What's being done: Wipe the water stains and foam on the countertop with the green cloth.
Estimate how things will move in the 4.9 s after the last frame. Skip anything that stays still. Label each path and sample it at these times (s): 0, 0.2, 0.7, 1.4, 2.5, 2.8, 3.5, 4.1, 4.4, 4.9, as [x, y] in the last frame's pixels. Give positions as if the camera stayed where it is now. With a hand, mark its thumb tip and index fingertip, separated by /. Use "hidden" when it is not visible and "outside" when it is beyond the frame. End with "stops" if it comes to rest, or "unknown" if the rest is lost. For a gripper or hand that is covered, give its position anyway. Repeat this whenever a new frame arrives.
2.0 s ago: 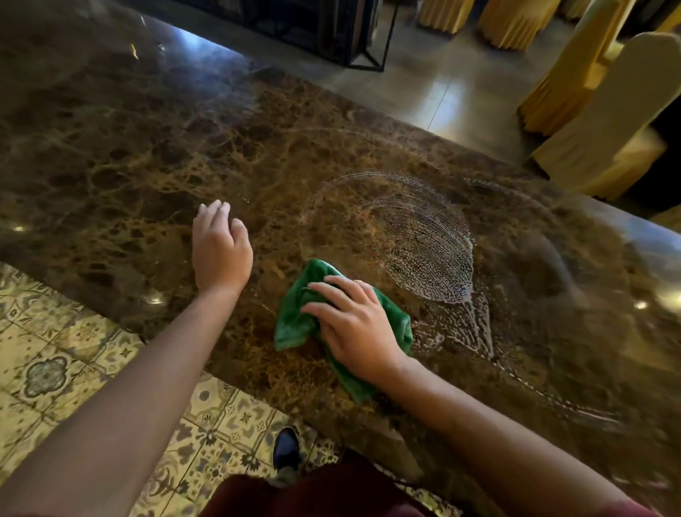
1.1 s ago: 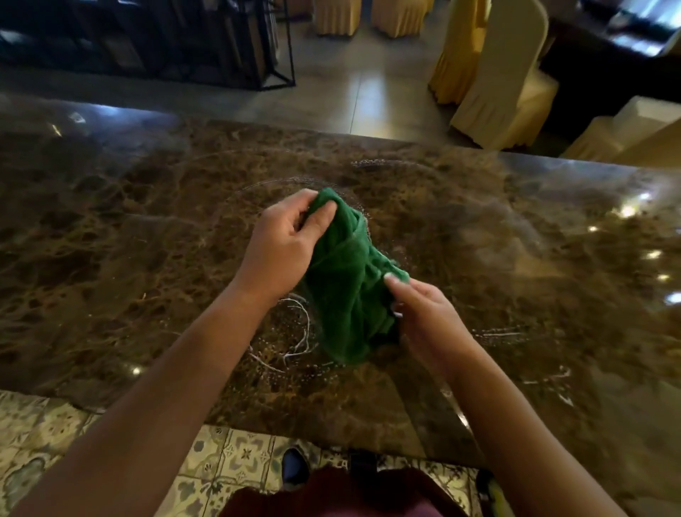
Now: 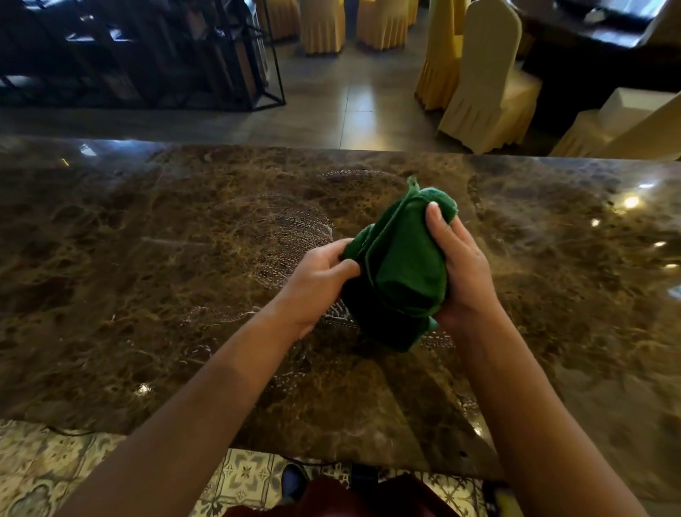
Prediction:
green cloth: [398, 267] [396, 281] [506, 272] [397, 300] [301, 176] [205, 181] [215, 344] [340, 215] [242, 244] [277, 323]
left hand: [357, 266]/[372, 251] [360, 230]/[388, 236] [368, 228]/[370, 233] [176, 263]/[134, 251] [123, 246]/[119, 248] [93, 268]/[85, 262] [92, 252]/[82, 258] [159, 249]/[151, 245] [151, 247]/[150, 245] [154, 245]/[149, 246]
right hand: [426, 211]/[407, 207] [440, 238]/[404, 238] [521, 234]/[521, 220] [361, 304]/[384, 276] [288, 178]/[285, 166] [205, 184]/[191, 175] [228, 347]/[202, 351] [329, 213]/[330, 201] [234, 245]/[216, 242] [285, 299]/[271, 275]

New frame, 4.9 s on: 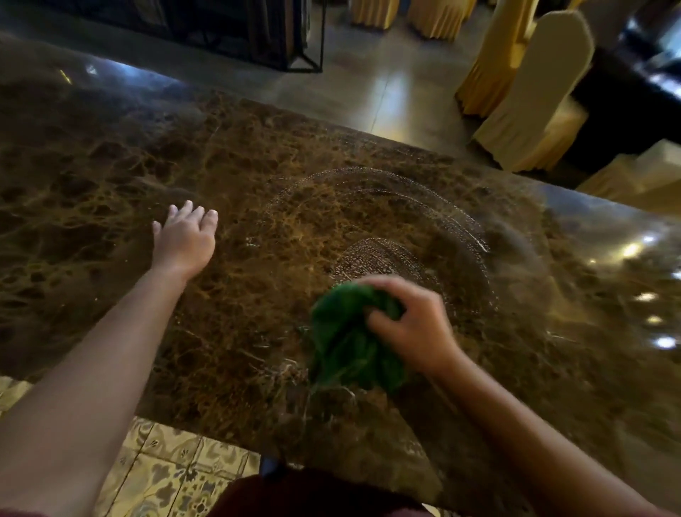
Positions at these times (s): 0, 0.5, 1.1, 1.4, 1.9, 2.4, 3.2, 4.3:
green cloth: [355, 337] [488, 268] [365, 148] [296, 190] [392, 268] [409, 197] [445, 260] [193, 352]
left hand: [212, 212]/[200, 209] [256, 204]/[235, 190] [254, 201]/[239, 187] [242, 177]/[224, 181] [253, 193]/[231, 184] [250, 200]/[230, 185] [248, 202]/[229, 186] [136, 250]/[146, 226]
right hand: [367, 312]/[358, 283] [469, 256]/[501, 251] [351, 141]/[362, 132] [293, 205]/[286, 183] [425, 249]/[418, 223] [387, 184]/[395, 172] [430, 234]/[451, 225] [165, 352]/[169, 312]

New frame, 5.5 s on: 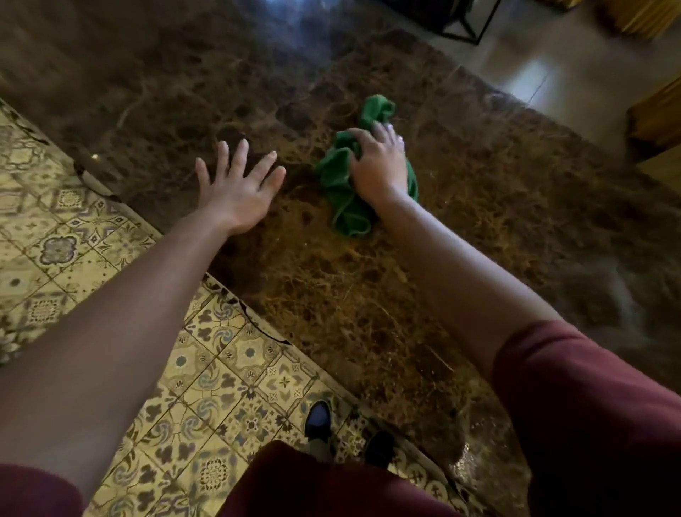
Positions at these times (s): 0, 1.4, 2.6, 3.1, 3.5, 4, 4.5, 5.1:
green cloth: [360, 171] [346, 112] [373, 309] [627, 410] [674, 303] [638, 472] outside outside
left hand: [282, 172]/[272, 155] [282, 161]/[260, 146] [289, 179]/[258, 149] [504, 266]/[498, 226] [517, 266]/[503, 226] [559, 279]/[534, 245] [538, 278]/[526, 243] [540, 237]/[503, 195]
right hand: [349, 152]/[353, 132] [323, 130]/[334, 102] [359, 347]/[359, 296] [617, 447]/[657, 420] [641, 321]/[674, 306] outside/[664, 481] outside outside

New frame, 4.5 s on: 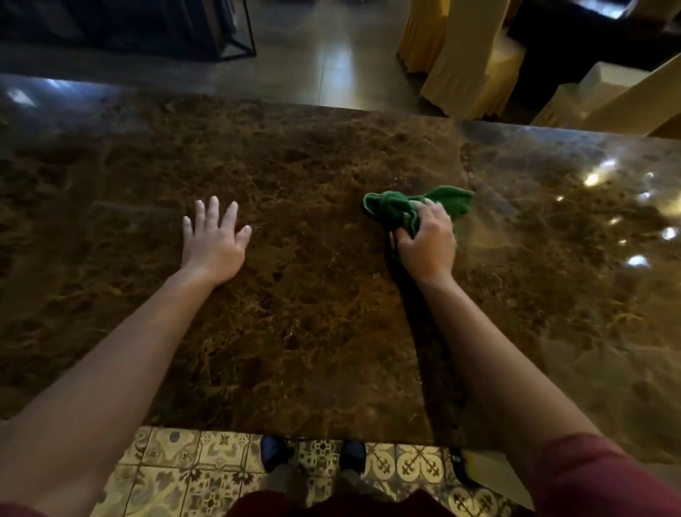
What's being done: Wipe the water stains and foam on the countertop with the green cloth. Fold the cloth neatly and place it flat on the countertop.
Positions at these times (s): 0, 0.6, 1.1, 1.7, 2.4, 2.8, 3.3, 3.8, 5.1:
green cloth: [415, 211] [394, 152] [284, 104] [217, 95] [499, 221] [523, 356] [529, 375] [544, 393] outside
left hand: [246, 226]/[233, 203] [236, 194]/[203, 176] [239, 193]/[209, 173] [226, 191]/[197, 172] [240, 200]/[220, 182] [339, 237]/[329, 210] [522, 362]/[521, 317] [584, 306]/[581, 322] outside
right hand: [396, 230]/[412, 208] [385, 168]/[400, 156] [270, 111]/[284, 102] [216, 104]/[220, 92] [475, 233]/[496, 221] [504, 387]/[523, 356] [538, 370]/[540, 336] [627, 378]/[577, 398] outside

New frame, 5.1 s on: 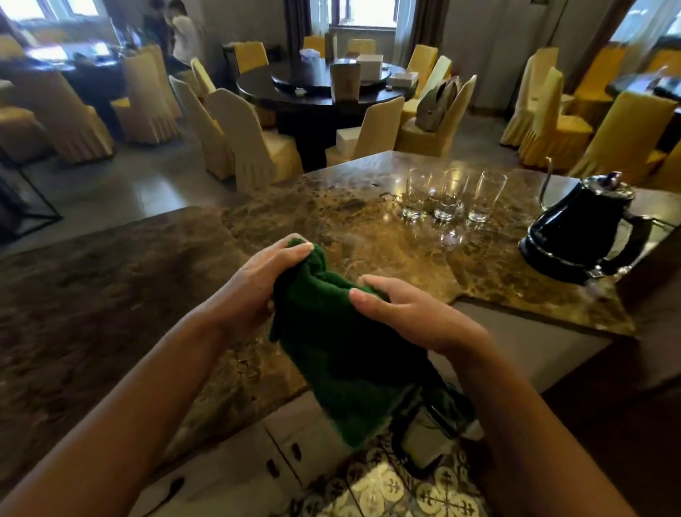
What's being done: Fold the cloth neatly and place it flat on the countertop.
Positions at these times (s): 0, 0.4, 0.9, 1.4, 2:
green cloth: [343, 343] [424, 284] [377, 214] [355, 209] [349, 221]
left hand: [317, 248]/[317, 261] [402, 276]/[398, 247] [362, 191]/[367, 178] [334, 212]/[335, 202] [338, 213]/[331, 210]
right hand: [344, 300]/[354, 312] [396, 238]/[397, 247] [409, 203]/[407, 200] [385, 214]/[385, 205] [358, 209]/[356, 203]

